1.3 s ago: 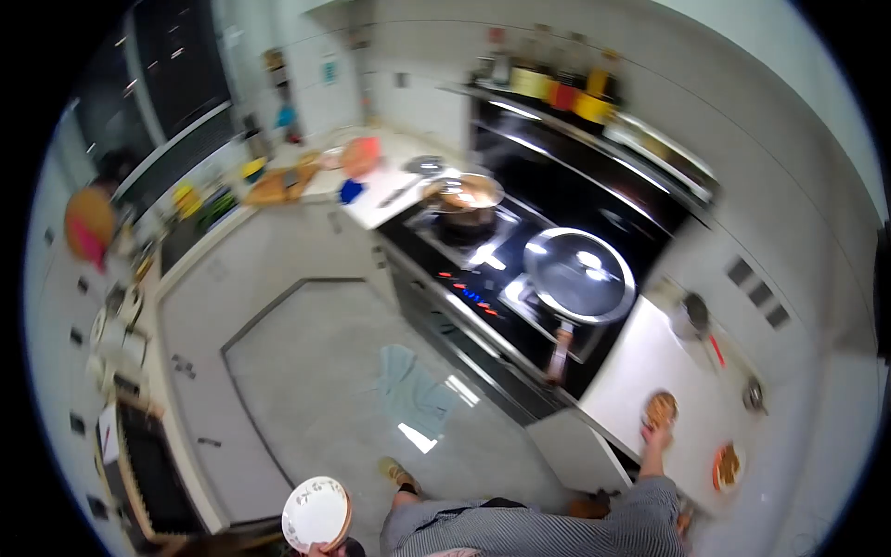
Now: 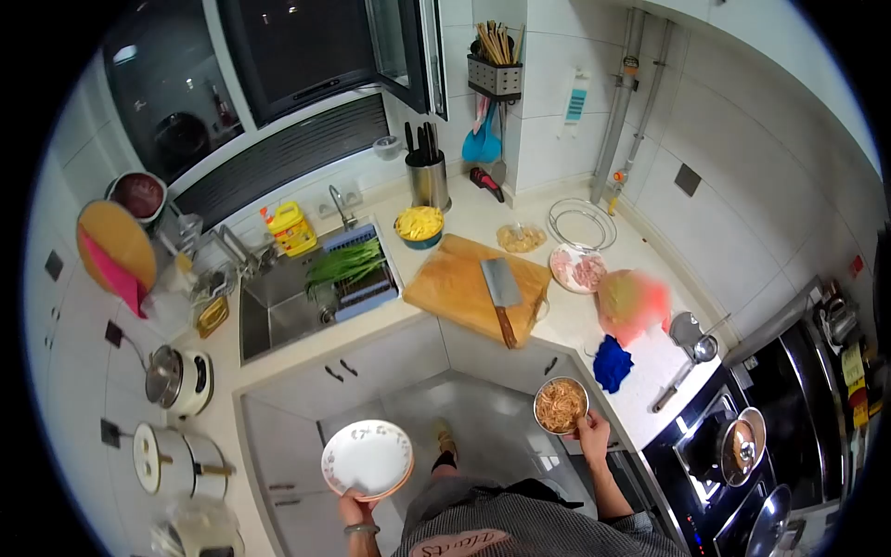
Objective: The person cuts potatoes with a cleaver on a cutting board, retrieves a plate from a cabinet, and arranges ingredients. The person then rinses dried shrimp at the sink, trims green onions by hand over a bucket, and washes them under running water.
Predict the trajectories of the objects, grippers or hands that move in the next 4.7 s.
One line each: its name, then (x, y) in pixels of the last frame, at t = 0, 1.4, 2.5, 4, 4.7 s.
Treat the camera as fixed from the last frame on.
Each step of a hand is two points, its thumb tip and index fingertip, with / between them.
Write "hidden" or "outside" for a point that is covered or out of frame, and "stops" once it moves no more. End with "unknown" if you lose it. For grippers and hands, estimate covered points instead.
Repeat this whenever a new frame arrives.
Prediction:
white floral plate: (366, 458) (479, 217) (473, 207) stops
small steel bowl: (561, 405) (534, 305) (531, 274) stops
orange plastic colander: (419, 221) (419, 221) (419, 221) (406, 231) (398, 226)
left hand: (358, 490)/(357, 477) (464, 231)/(461, 232) (402, 230)/(398, 238) (393, 244)/(395, 245) (379, 244)/(379, 242)
right hand: (582, 421)/(579, 413) (541, 309)/(543, 311) (498, 286)/(502, 277) (424, 229)/(428, 235) (413, 224)/(417, 227)

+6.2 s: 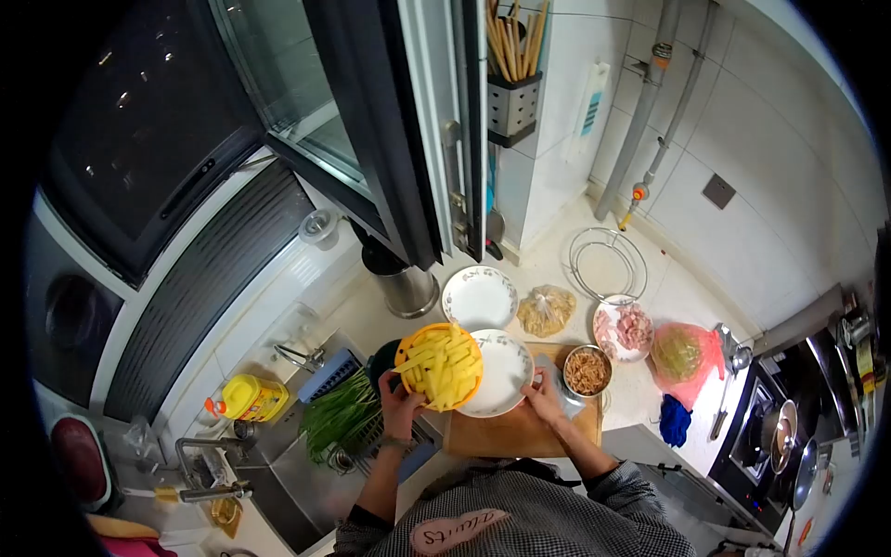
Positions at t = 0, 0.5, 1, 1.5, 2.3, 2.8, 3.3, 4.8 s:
white floral plate: (496, 373) (495, 398) stops
orange plastic colander: (439, 366) (462, 393) (461, 395) (459, 395) (463, 391) (488, 397) (464, 396) (460, 396)
left hand: (420, 394)/(398, 371) (448, 416)/(427, 397) (452, 415)/(429, 398) (455, 416)/(430, 395) (480, 420)/(451, 394) (494, 432)/(481, 406) (468, 434)/(448, 410) (466, 432)/(437, 407)
right hand: (522, 385)/(530, 370) (519, 412)/(524, 392) (494, 342)/(496, 332) (498, 361)/(502, 352) (501, 394)/(501, 379) (512, 400)/(518, 378) (538, 382)/(541, 363) (524, 389)/(522, 376)

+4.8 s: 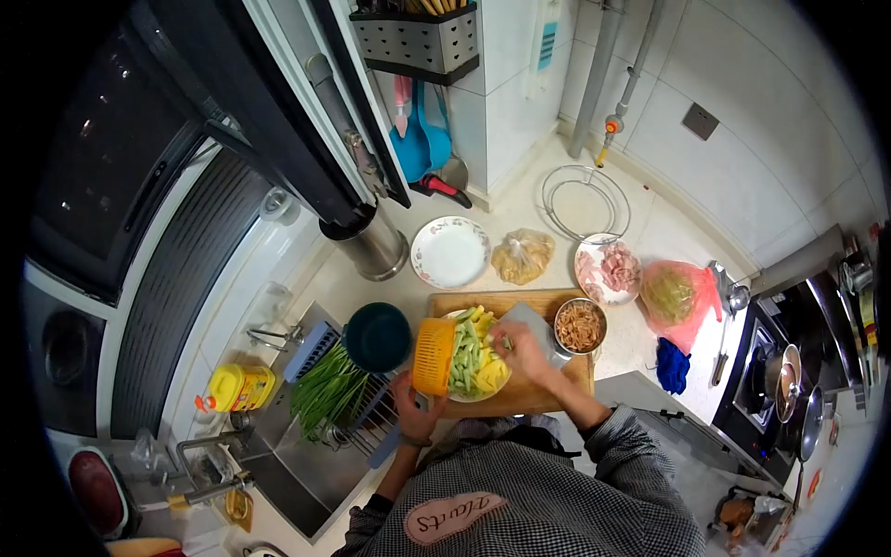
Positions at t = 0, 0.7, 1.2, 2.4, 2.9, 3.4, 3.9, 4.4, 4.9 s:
small steel bowl: (579, 326) (579, 326) (579, 326) (579, 327) (506, 309) (376, 364) (434, 367) (582, 325) (574, 329)
orange plastic colander: (434, 356) (448, 354) (417, 344) (448, 252) stops
teal plastic bowl: (377, 337) (377, 337) (377, 337) (377, 337) (384, 333) (406, 367) (406, 386) (400, 423) (365, 473)
left hand: (445, 394)/(410, 371) (447, 396)/(434, 372) (431, 384)/(396, 357) (419, 343)/(396, 335) (372, 367)/(354, 363) (380, 391)/(370, 372) (371, 413)/(363, 389) (376, 450)/(364, 430) (341, 496)/(331, 477)
right hand: (501, 342)/(497, 329) (491, 364)/(489, 349) (457, 364)/(448, 345) (596, 339)/(598, 338) (531, 321)/(536, 299) (435, 364)/(406, 338) (481, 385)/(494, 344) (585, 344)/(585, 337) (379, 458)/(377, 445)

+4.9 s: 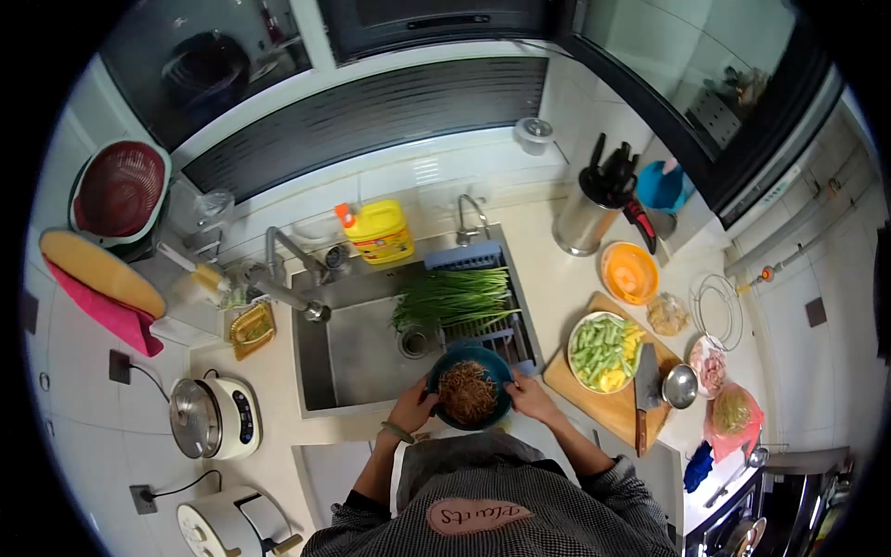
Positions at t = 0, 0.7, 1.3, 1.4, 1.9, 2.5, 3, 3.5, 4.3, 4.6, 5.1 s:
teal plastic bowl: (469, 387) (342, 327) stops
left hand: (434, 393)/(431, 371) (328, 295)/(333, 284) (330, 287)/(332, 284) (325, 278)/(336, 279) (331, 280)/(339, 279) stops
right hand: (505, 382)/(502, 371) (367, 346)/(381, 336) (372, 344)/(375, 335) (375, 345)/(379, 334) (374, 346)/(380, 336) (369, 346)/(374, 336) (365, 345)/(371, 337) (366, 347)/(372, 337) (369, 346)/(374, 335) stops

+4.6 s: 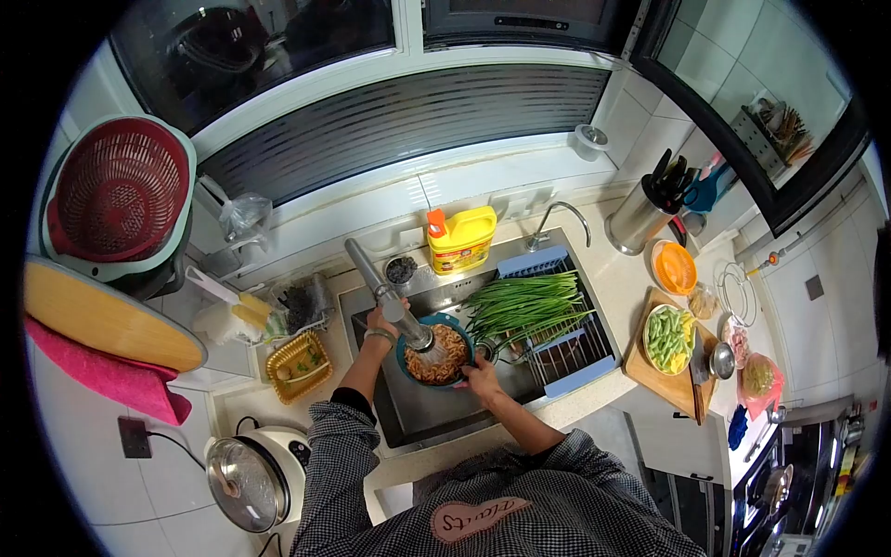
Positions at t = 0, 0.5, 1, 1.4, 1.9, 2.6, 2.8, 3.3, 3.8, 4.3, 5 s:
teal plastic bowl: (434, 350) (433, 349) (426, 350) (426, 350) (433, 345) (452, 354) (486, 350) (592, 284) (611, 266) (621, 273) (621, 273)
left hand: (402, 301)/(403, 299) (390, 302)/(398, 297) (385, 298)/(398, 297) (397, 303)/(401, 303) (400, 305)/(399, 304) (416, 293)/(409, 279) (404, 309)/(398, 290) (402, 416)/(396, 405) (434, 428)/(430, 419) (531, 387)/(529, 376) (683, 290)/(680, 285)
right hand: (464, 366)/(464, 353) (462, 366)/(466, 351) (457, 363)/(457, 351) (456, 365)/(458, 350) (463, 360)/(467, 348) (488, 364)/(490, 349) (522, 362)/(523, 348) (609, 311)/(606, 300) (623, 287)/(622, 291) (674, 403)/(670, 394) (735, 397)/(731, 391)

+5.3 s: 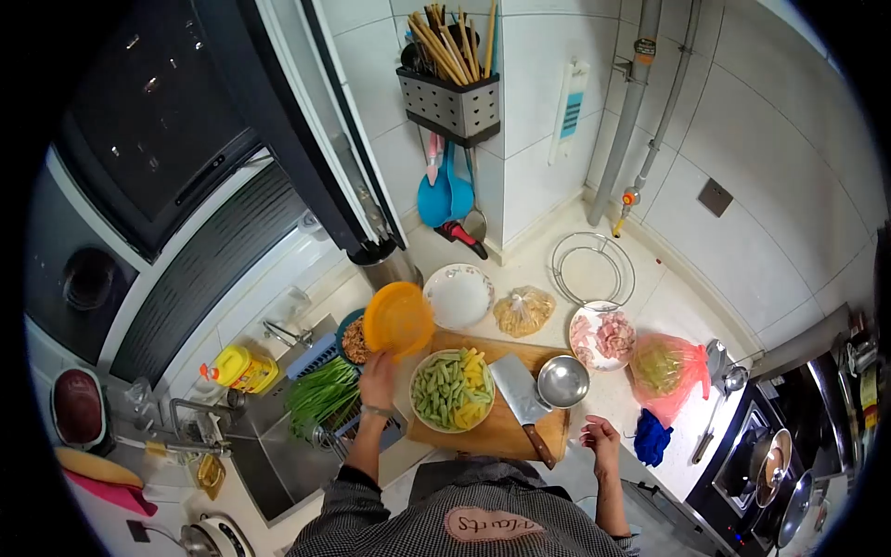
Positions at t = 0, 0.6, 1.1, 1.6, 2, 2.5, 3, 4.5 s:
small steel bowl: (562, 382) (562, 382) (612, 408) (624, 405) stops
orange plastic colander: (398, 320) (358, 334) stops
clear plastic bag of pale food: (523, 311) (523, 311) (527, 310) (535, 315) (535, 384) (536, 402) (538, 396) (457, 292)
left hand: (385, 362)/(384, 352) (385, 356)/(390, 334) (516, 310)/(513, 305) (529, 288)/(532, 292) (535, 351)/(537, 337) (529, 381)/(534, 372) (520, 398)/(531, 366) (433, 292)/(433, 294)
right hand: (592, 425)/(586, 418) (580, 405)/(593, 402) (611, 427)/(609, 425) (605, 398)/(617, 385) (558, 365)/(558, 355) (555, 397)/(558, 390) (560, 410)/(573, 396) (475, 293)/(478, 289)

